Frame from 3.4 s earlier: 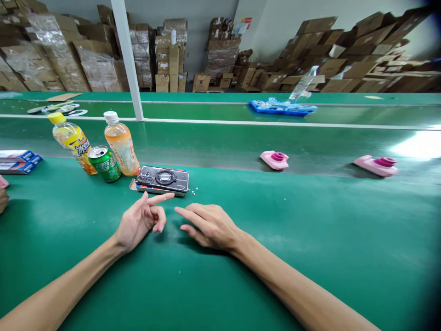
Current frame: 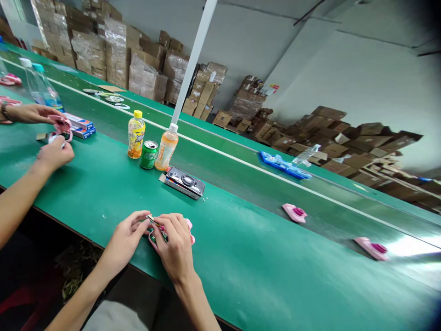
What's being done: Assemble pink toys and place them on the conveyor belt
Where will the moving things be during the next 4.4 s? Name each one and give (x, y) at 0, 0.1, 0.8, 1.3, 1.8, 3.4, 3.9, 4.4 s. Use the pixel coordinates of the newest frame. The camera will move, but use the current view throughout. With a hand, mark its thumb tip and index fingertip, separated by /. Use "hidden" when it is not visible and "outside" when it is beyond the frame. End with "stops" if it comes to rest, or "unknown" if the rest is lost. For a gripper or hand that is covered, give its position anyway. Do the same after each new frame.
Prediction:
pink toy camera: (169, 232) (173, 232) (161, 250) (156, 248) (170, 236) (166, 247) stops
small silver battery: (151, 219) (149, 217) (148, 225) (148, 224) (153, 233) (154, 230) (154, 229) (165, 234)
left hand: (152, 218)/(151, 213) (153, 218)/(154, 211) (154, 223)/(157, 213) (152, 220)/(159, 218) (158, 223)/(157, 215) (160, 236)/(157, 215) (160, 235)/(157, 215) (164, 239)/(161, 237)
right hand: (153, 223)/(150, 221) (149, 228)/(147, 222) (153, 219)/(151, 221) (152, 225)/(151, 220) (156, 247)/(151, 241) unknown

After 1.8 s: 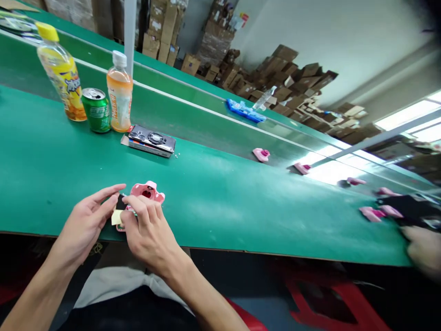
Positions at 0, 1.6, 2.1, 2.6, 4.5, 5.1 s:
pink toy camera: (143, 200) (142, 212) stops
small silver battery: (120, 204) (122, 200) (121, 200) (137, 201) (137, 215) (139, 212)
left hand: (122, 193)/(124, 184) (129, 205)/(124, 184) (128, 205)/(123, 184) (135, 207)/(134, 205) (130, 216)/(134, 213) (131, 216)/(135, 204)

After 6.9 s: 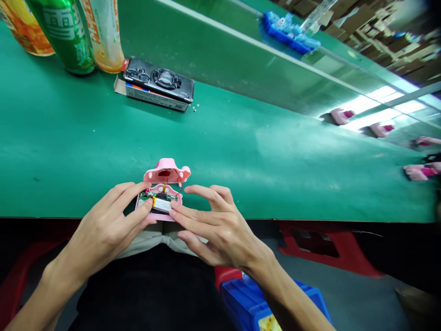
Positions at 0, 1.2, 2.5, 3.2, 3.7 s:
pink toy camera: (163, 191) (139, 186) (151, 170) (152, 148) (152, 139)
left hand: (148, 214)/(152, 203) (107, 174)/(131, 151) (127, 160)/(138, 142) (139, 137)/(155, 122) (140, 129)/(159, 115)
right hand: (181, 234)/(172, 219) (166, 195)/(154, 177) (162, 157)/(164, 113) unknown

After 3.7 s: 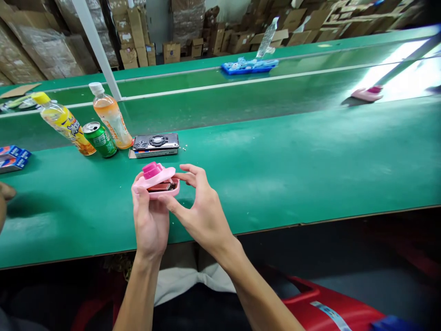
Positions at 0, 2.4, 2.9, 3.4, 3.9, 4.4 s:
pink toy camera: (157, 181) (208, 114) stops
pink toy camera: hidden (110, 199) (110, 199) (129, 199) (132, 211) (133, 213)
small silver battery: hidden (90, 192) (90, 192) (112, 189) (115, 194) (116, 196)

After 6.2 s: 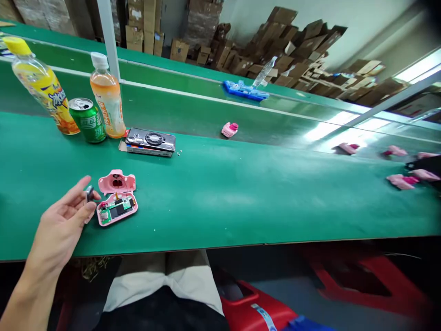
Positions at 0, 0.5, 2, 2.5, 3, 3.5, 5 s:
pink toy camera: (117, 200) (117, 200) (117, 199) (116, 201) (115, 199) (106, 203) (149, 170)
small silver battery: (90, 193) (120, 205) (122, 212) (121, 211) (124, 207) (111, 208) hidden
left hand: (101, 198)/(91, 181) (114, 211)/(115, 204) (101, 209)/(105, 204) (111, 220)/(111, 203) (110, 225)/(114, 211) (96, 222)/(79, 195) (130, 174)/(135, 160)

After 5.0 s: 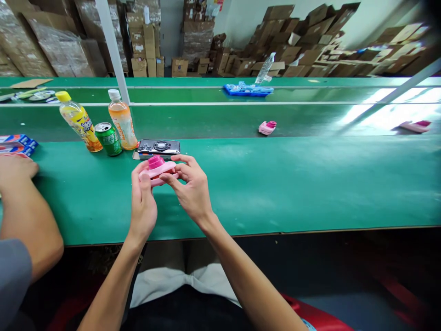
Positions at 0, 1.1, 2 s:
pink toy camera: (158, 169) (167, 179) (176, 166)
left hand: (142, 171)/(146, 162) (154, 177)/(159, 178) (164, 161)/(180, 160)
right hand: (159, 172)/(163, 174) (175, 174)/(176, 177) (250, 179)/(251, 202)

